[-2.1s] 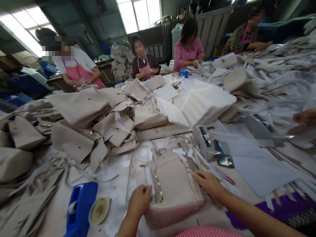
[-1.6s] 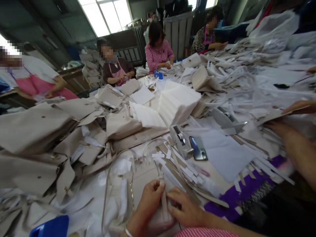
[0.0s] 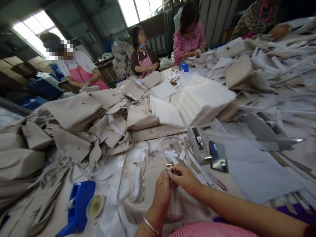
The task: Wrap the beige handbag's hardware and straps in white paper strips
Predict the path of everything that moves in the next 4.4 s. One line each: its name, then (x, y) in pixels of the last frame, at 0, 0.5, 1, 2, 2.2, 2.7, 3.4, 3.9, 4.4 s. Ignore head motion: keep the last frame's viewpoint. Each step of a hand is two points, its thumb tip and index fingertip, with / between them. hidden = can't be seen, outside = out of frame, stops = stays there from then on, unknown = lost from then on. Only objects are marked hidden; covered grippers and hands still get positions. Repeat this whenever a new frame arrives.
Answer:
beige handbag: (151, 191) (157, 174) (155, 177) (149, 192) (148, 193) (145, 195) (141, 197) (150, 203) (150, 196)
small white wrapping sheet: hidden hidden hidden hidden hidden (109, 178) (159, 152) (162, 181) (164, 180)
left hand: (167, 170)/(173, 169) (170, 165)/(173, 167) (172, 167)/(175, 168) (168, 173)/(173, 182) unknown
right hand: (167, 175)/(167, 175) (172, 172)/(171, 173) (170, 168)/(172, 171) (159, 161)/(162, 163) (127, 170)/(128, 171) (113, 181)/(112, 175) (161, 153)/(161, 147) (165, 183)/(160, 173) (162, 173)/(161, 171)

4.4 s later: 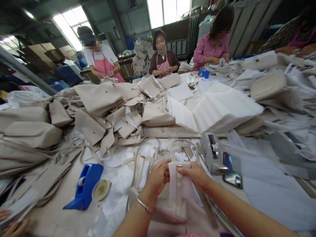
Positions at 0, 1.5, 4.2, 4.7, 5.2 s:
beige handbag: (160, 191) (154, 186) (157, 185) (162, 167) (160, 180)
left hand: (168, 161)/(172, 160) (179, 169)/(182, 178) (181, 180)/(183, 186) (182, 162)/(180, 160) unknown
right hand: (178, 170)/(176, 169) (182, 172)/(177, 173) (230, 159)/(227, 162) unknown

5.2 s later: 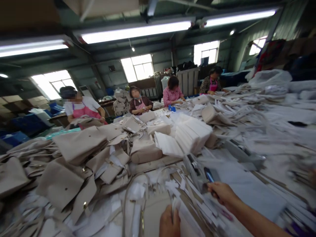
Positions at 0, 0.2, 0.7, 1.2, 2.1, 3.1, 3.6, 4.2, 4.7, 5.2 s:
beige handbag: (155, 216) (155, 223) (153, 230) (152, 236) (152, 234) (152, 232) (150, 234) (149, 234) (148, 231) (148, 228)
small white wrapping sheet: (175, 205) (175, 205) (179, 205) (181, 211) (179, 207) (178, 204) (173, 204) (170, 204) (169, 205) (167, 212)
right hand: (208, 184)/(210, 191) (208, 188)/(210, 193) (196, 200)/(200, 208) (183, 207)/(188, 217) (178, 204)/(182, 212) (179, 211)/(184, 215) (174, 206)/(175, 209) (173, 206)/(175, 206) (170, 204)/(172, 206) (170, 205)/(172, 207)

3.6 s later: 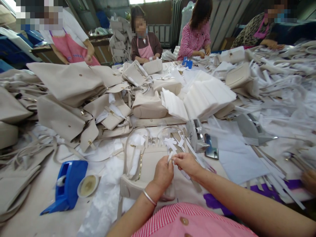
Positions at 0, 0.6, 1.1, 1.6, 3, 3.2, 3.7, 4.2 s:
beige handbag: (147, 172) (147, 173) (147, 172) (147, 171) (150, 173) (149, 174) (150, 174) (152, 168)
small white wrapping sheet: (171, 157) (169, 157) (169, 157) (167, 163) (174, 167) (173, 164) (174, 161) (176, 160)
left hand: (171, 160)/(174, 161) (170, 159)/(173, 157) (170, 156)/(173, 159) (168, 155)/(172, 160) (173, 173)/(177, 178) (173, 172)/(177, 178) (172, 171)/(172, 179) (172, 170)/(171, 179)
right hand: (173, 159)/(172, 161) (171, 158)/(173, 158) (170, 157)/(171, 158) (170, 158)/(172, 159) (177, 171)/(172, 169) (171, 173)/(169, 168) (171, 170)/(171, 168) (204, 134)/(205, 139)

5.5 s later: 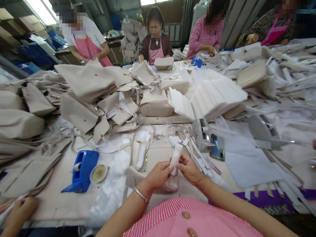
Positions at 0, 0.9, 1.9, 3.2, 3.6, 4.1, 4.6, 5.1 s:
small white wrapping sheet: (176, 159) (183, 159) (179, 157) (176, 156) (176, 154) (168, 159) (173, 156) (173, 154)
left hand: (174, 167)/(175, 175) (175, 170)/(176, 170) (173, 166)/(175, 168) (174, 165)/(178, 166) (171, 159)/(172, 168) (138, 164)/(138, 164) (128, 154)/(127, 155) (109, 171)/(113, 167)
right hand: (176, 165)/(175, 157) (176, 164)/(180, 174) (178, 165)/(180, 167) (174, 162)/(176, 165) (173, 161)/(176, 168) (172, 161)/(172, 160) (177, 158)/(175, 156) (163, 150)/(161, 156)

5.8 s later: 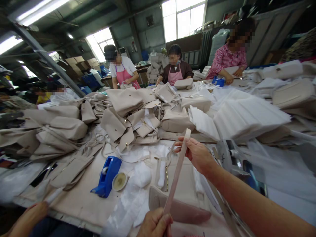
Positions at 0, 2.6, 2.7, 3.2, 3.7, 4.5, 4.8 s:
beige handbag: (180, 191) (183, 148) (183, 148) (172, 174) (171, 176) (173, 201) (175, 201)
long white paper strip: hidden hidden hidden (162, 150) (153, 149) (125, 134) (111, 138)

